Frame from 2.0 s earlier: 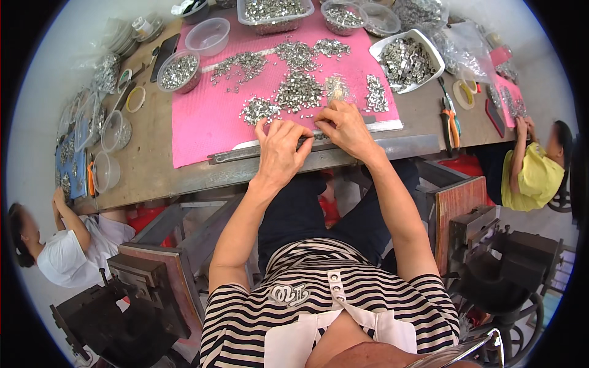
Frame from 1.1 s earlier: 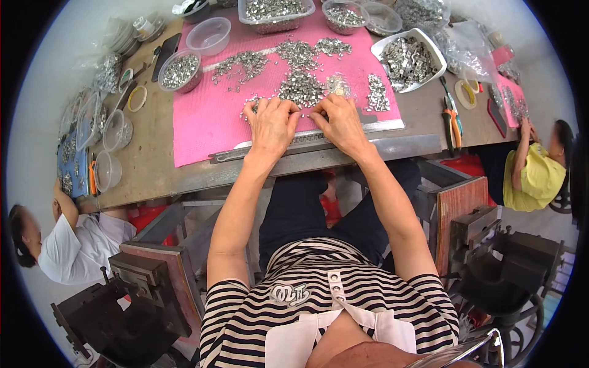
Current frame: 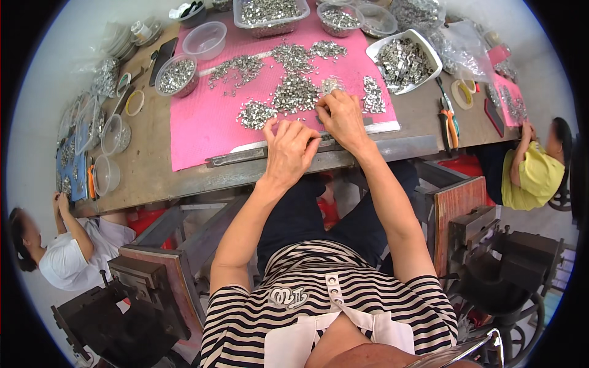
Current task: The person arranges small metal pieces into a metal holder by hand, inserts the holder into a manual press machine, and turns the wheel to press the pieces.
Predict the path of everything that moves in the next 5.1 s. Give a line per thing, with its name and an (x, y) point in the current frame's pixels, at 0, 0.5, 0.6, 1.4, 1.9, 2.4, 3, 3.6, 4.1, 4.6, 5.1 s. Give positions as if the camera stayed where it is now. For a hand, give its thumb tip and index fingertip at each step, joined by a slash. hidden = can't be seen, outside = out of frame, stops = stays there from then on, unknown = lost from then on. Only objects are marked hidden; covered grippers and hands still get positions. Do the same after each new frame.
slotted metal holder: (322, 144) (322, 144) (322, 144) (322, 144) (322, 144) (324, 142) (309, 145) (309, 145) (313, 147) (321, 144) (314, 145)
left hand: (317, 140)/(315, 137) (297, 121)/(295, 117) (296, 122)/(295, 119) (297, 128)/(293, 124) (316, 138)/(312, 133) (325, 139)/(320, 130) (267, 137)/(265, 133) (230, 167)/(220, 154) (300, 164)/(299, 146) (308, 155)/(309, 139) (311, 126)/(312, 114)
right hand: (318, 108)/(321, 105) (326, 122)/(327, 120) (328, 133)/(329, 130) (306, 120)/(312, 116) (328, 130)/(332, 126) (351, 137)/(354, 139) (496, 328)/(435, 337) (496, 313)/(424, 330) (350, 139)/(355, 124) (348, 150)/(347, 145) (343, 69)/(346, 68)

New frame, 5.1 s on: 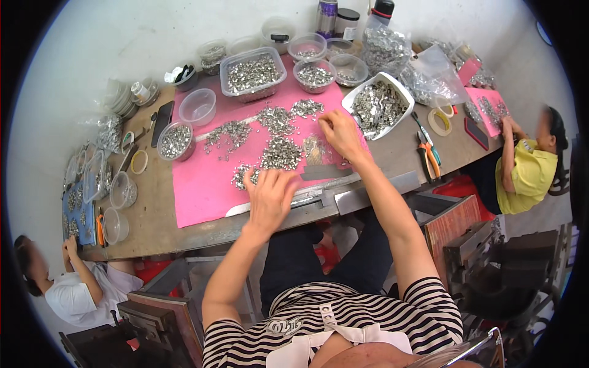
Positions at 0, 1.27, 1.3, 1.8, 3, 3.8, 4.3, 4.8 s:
slotted metal holder: (302, 199) (302, 199) (302, 199) (302, 199) (295, 201) (286, 204) stops
left hand: (294, 183)/(294, 172) (292, 178)/(291, 177) (293, 179)/(292, 177) (297, 179)/(295, 176) (305, 203)/(305, 197) (266, 135)/(264, 136) (267, 136)/(265, 135) (263, 139)/(262, 138)
right hand: (320, 123)/(322, 122) (321, 181)/(320, 178) (321, 181)/(321, 178) (317, 193)/(318, 189) (322, 190)/(321, 188) (299, 127)/(302, 125) (297, 125)/(300, 124) (303, 157)/(305, 157)

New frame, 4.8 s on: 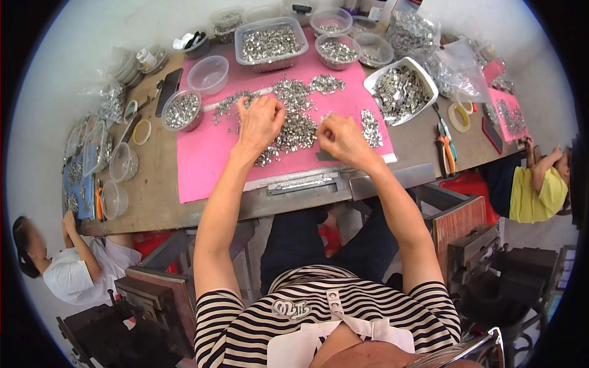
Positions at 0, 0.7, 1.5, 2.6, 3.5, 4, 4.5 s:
slotted metal holder: (303, 185) (303, 185) (303, 185) (316, 181) (313, 182) (317, 180) (309, 180)
left hand: (280, 113)/(279, 112) (282, 110)/(281, 110) (302, 164)/(301, 162) (314, 184)/(314, 179) (334, 151)/(333, 146) (315, 157)/(322, 153) (314, 179)/(314, 173)
right hand: (321, 136)/(323, 136) (317, 154)/(319, 151) (325, 178)/(326, 173) (341, 171)/(337, 166) (345, 170)/(343, 165) (339, 145)/(341, 141) (329, 176)/(332, 174)

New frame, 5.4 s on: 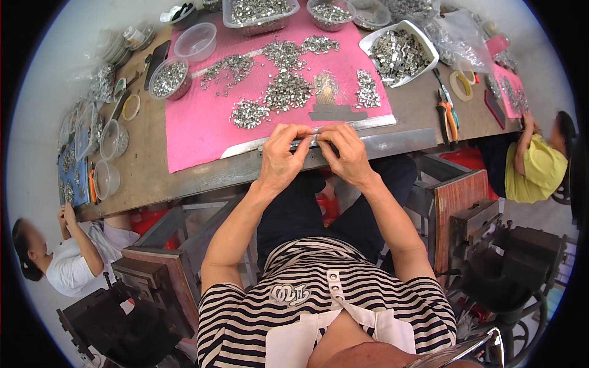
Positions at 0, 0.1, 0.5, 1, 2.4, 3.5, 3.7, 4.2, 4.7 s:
right hand: (321, 143)/(322, 137) (322, 144)/(322, 137) (343, 131)/(343, 124) (351, 98)/(349, 94) (322, 137)/(323, 134) outside/(318, 357) (304, 360)/(310, 339) (288, 366)/(286, 331) (264, 73)/(252, 65)

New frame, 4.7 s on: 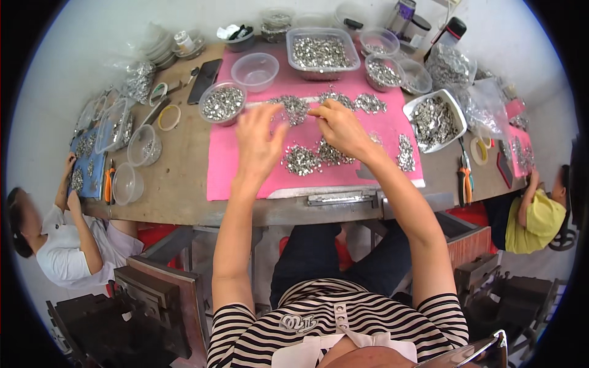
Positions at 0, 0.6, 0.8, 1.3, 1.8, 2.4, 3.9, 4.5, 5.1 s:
slotted metal holder: (342, 199) (342, 199) (342, 199) (342, 199) (342, 199) (342, 199) (322, 197) (333, 196) (333, 196)
left hand: (284, 127)/(280, 109) (295, 118)/(294, 113) (287, 112)/(287, 109) (328, 170)/(329, 162) (321, 175)/(317, 172) (317, 174)/(311, 172) (314, 191)/(314, 189) (319, 195)/(318, 192) (321, 197)/(322, 192)
right hand: (320, 123)/(310, 112) (309, 115)/(309, 113) (318, 125)/(318, 122) (357, 171)/(356, 164) (349, 174)/(351, 170) (351, 173)/(353, 168) (335, 198)/(334, 193) (345, 170)/(350, 168) (348, 181)/(350, 179)

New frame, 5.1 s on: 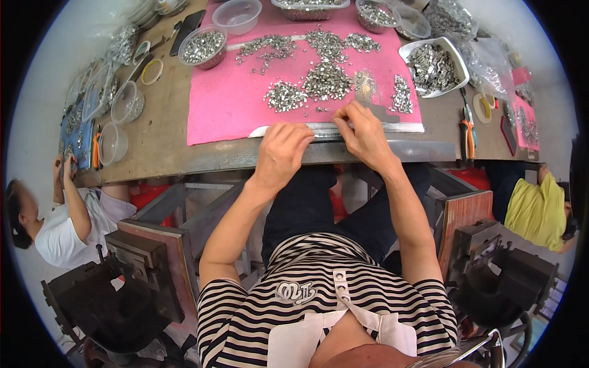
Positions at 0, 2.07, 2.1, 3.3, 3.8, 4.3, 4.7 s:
left hand: (308, 137)/(308, 131) (308, 130)/(308, 127) (309, 130)/(308, 127) (317, 133)/(317, 126) (306, 112)/(305, 106) (311, 116)/(308, 110) (312, 114)/(309, 110)
right hand: (338, 120)/(339, 117) (325, 134)/(326, 130) (325, 134)/(326, 130) (331, 139)/(332, 134) (326, 108)/(333, 104) (332, 120)/(337, 117) (331, 134)/(333, 130)

